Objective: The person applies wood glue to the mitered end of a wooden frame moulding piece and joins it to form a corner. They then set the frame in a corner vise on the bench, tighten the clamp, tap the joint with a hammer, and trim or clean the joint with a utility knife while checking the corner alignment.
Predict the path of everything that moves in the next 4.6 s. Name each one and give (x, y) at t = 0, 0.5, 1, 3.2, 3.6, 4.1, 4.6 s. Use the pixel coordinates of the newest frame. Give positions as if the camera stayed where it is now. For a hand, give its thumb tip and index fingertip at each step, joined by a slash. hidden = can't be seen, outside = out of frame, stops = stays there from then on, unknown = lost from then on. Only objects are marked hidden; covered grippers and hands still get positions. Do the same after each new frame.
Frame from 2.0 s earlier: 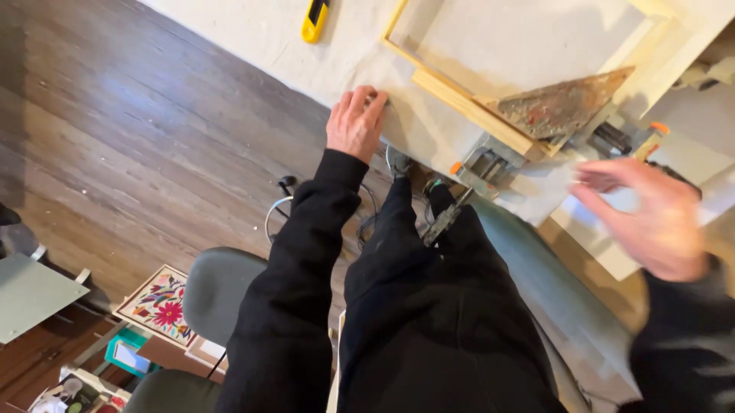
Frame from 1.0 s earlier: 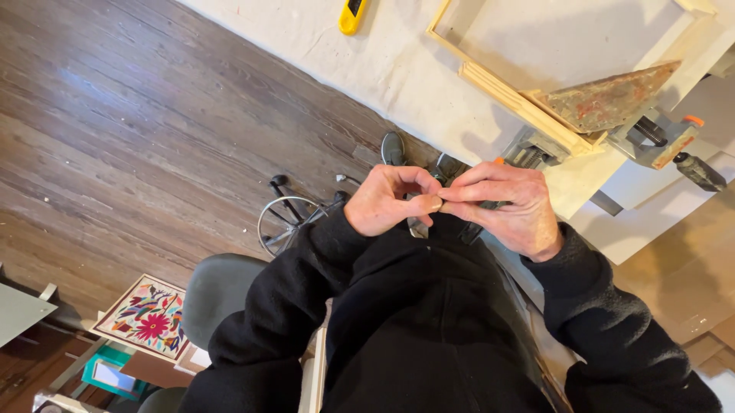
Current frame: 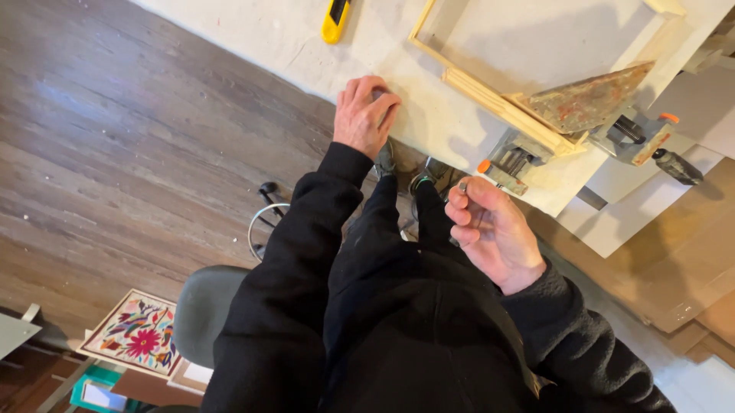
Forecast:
hammer with wooden handle: hidden hidden hidden hidden (652, 171) (580, 199) (572, 195)
left hand: (395, 107)/(397, 100) (455, 186)/(462, 172) (453, 178)/(457, 170) (538, 153)/(546, 148) stops

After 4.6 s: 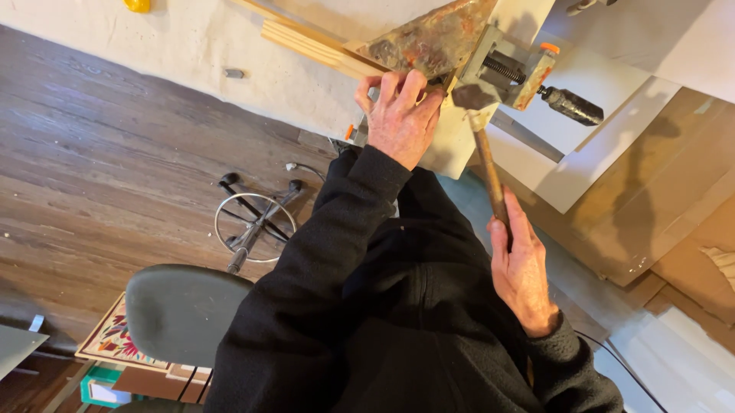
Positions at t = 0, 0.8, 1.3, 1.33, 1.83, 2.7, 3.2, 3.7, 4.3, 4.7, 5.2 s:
hammer with wooden handle: (483, 149) (556, 139) (528, 125) (521, 124) (453, 131) (496, 112) (540, 92) hidden hidden hidden hidden
corner vise screw with black handle: (368, 137) (368, 137) (368, 137) (368, 137) (368, 137) (368, 137) (368, 137) (368, 137) (369, 160) (372, 162) (362, 158)
corner vise screw with black handle: (544, 92) (544, 92) (544, 92) (544, 92) (544, 92) (544, 92) (544, 92) (544, 92) (542, 88) (546, 80) (541, 65)
left hand: (437, 107)/(438, 98) (431, 93)/(435, 4) (418, 78)/outside (420, 81)/outside (409, 83)/outside (412, 84)/outside (413, 87)/outside (375, 176)/(333, 135) (373, 175)/(361, 189) (379, 189)/(366, 190) (344, 183)/(363, 191)
right hand: (494, 223)/(505, 189) (509, 243)/(527, 211) (497, 224)/(499, 205) (495, 219)/(497, 202) (465, 197)/(469, 190) (472, 197)/(475, 186) (523, 187)/(525, 178) unknown

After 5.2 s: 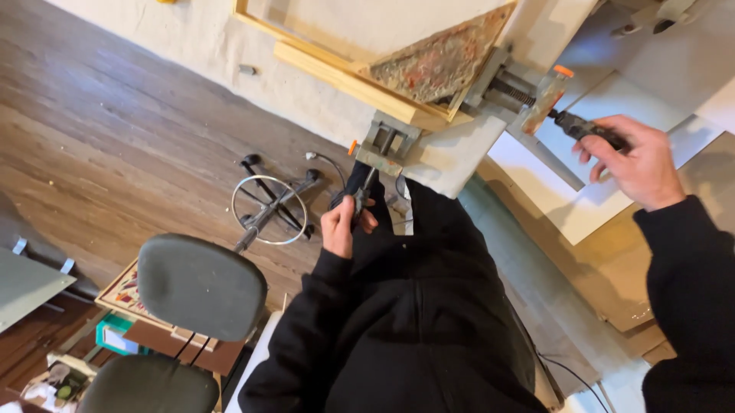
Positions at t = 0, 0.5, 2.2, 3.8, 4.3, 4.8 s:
light wooden picture frame: (385, 25) (385, 25) outside outside outside outside
corner vise screw with black handle: (370, 178) (372, 176) (404, 160) stops
corner vise screw with black handle: (558, 116) (559, 122) (597, 75) stops
left hand: (349, 200)/(367, 209) (367, 211)/(351, 201) (312, 13)/outside unknown
right hand: (582, 142)/(580, 150) (608, 131)/(584, 154) (516, 5)/(525, 32) (269, 55)/(277, 38) (291, 26)/(290, 2) (289, 32)/(278, 8)

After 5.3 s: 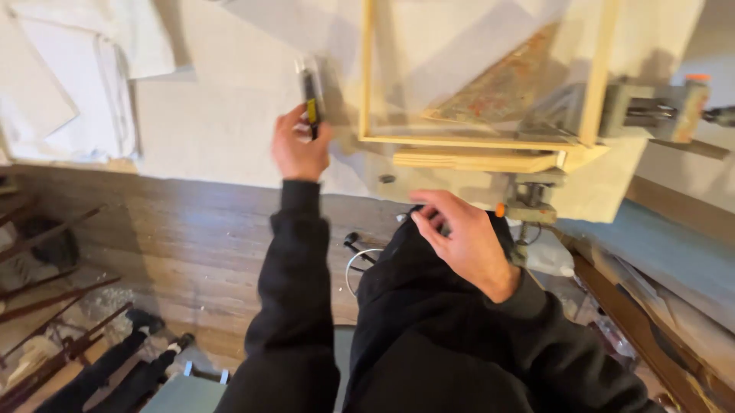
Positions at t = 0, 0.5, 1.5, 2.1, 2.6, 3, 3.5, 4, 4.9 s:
yellow and black utility knife: (310, 106) (595, 262) (627, 211) (627, 224) (647, 216) (712, 234) (477, 244) (218, 165) (229, 105)
light wooden picture frame: (485, 60) (485, 60) (485, 60) (485, 60) (485, 60) (485, 60) (485, 60) (485, 60) (412, 64)
short mitered wood strip: (473, 161) (473, 161) (473, 157) (474, 161) (471, 161) (447, 160) stops
left hand: (321, 128)/(300, 108) (546, 251)/(549, 215) (534, 184)/(553, 158) (534, 185)/(555, 158) (536, 182)/(553, 157) (566, 216)/(570, 178) (327, 211)/(343, 219) (292, 263)/(280, 247) (308, 122)/(305, 96)
right hand: (417, 217)/(412, 204) (571, 229)/(581, 198) (595, 184)/(614, 175) (595, 184)/(615, 172) (596, 183)/(612, 175) (653, 217)/(651, 207) (464, 225)/(468, 212) (245, 153)/(232, 147) (549, 28)/(548, 17)

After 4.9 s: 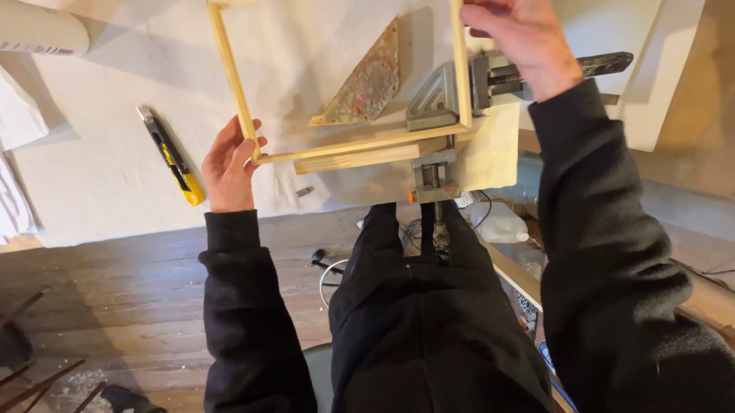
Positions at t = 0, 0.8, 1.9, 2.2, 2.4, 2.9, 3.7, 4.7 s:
light wooden picture frame: (345, 67) (343, 69) (328, 65) (318, 66) (315, 67) (325, 62) (322, 70) (333, 64)
paint-stained triangular plate: (367, 85) (367, 85) (415, 75) (411, 79) (405, 82) (396, 99) (397, 103) (403, 99)
short mitered wood strip: (370, 156) (370, 156) (370, 156) (370, 156) (370, 156) (337, 156) (343, 157) (363, 149)
left hand: (250, 142)/(242, 116) (252, 142)/(240, 121) (384, 86)/(390, 45) (383, 87)/(389, 48) (379, 89)/(385, 51) (328, 173)/(330, 132) (324, 172)/(335, 138) (341, 173)/(361, 150)
right hand: (467, 14)/(464, 2) (443, 22)/(447, 8) (433, 19)/outside (425, 15)/outside (422, 13)/outside (416, 129)/(371, 93) (420, 132)/(377, 108) (417, 120)/(396, 98)

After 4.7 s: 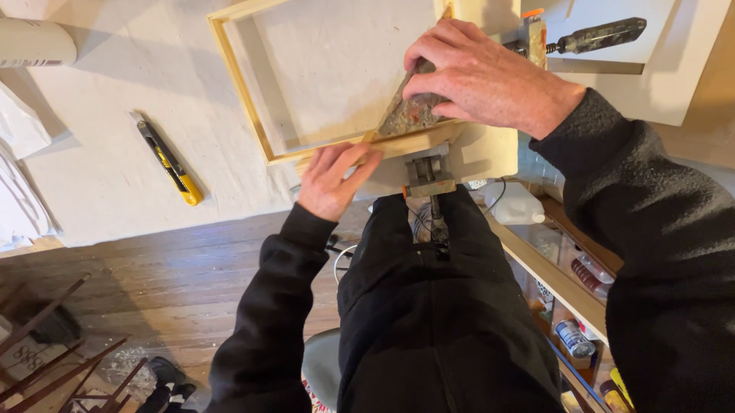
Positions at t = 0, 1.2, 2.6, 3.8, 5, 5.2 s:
light wooden picture frame: (342, 71) (341, 50) stops
paint-stained triangular plate: (420, 101) (436, 69) stops
short mitered wood strip: (381, 148) (400, 129) (400, 123) (370, 159) stops
corner vise screw with black handle: (435, 208) (435, 208) (435, 199) (417, 224) stops
corner vise screw with black handle: (560, 46) (560, 46) (560, 46) (560, 46) (562, 62) (569, 64)
left hand: (358, 173)/(378, 150) (409, 159)/(435, 131) (413, 145)/(437, 126) (438, 172)/(454, 125) (443, 159)/(462, 112) (442, 160)/(461, 111)
right hand: (438, 118)/(415, 95) (476, 191)/(487, 174) (448, 230)/(440, 218) outside (601, 61)/(597, 66) (611, 73)/(612, 43)

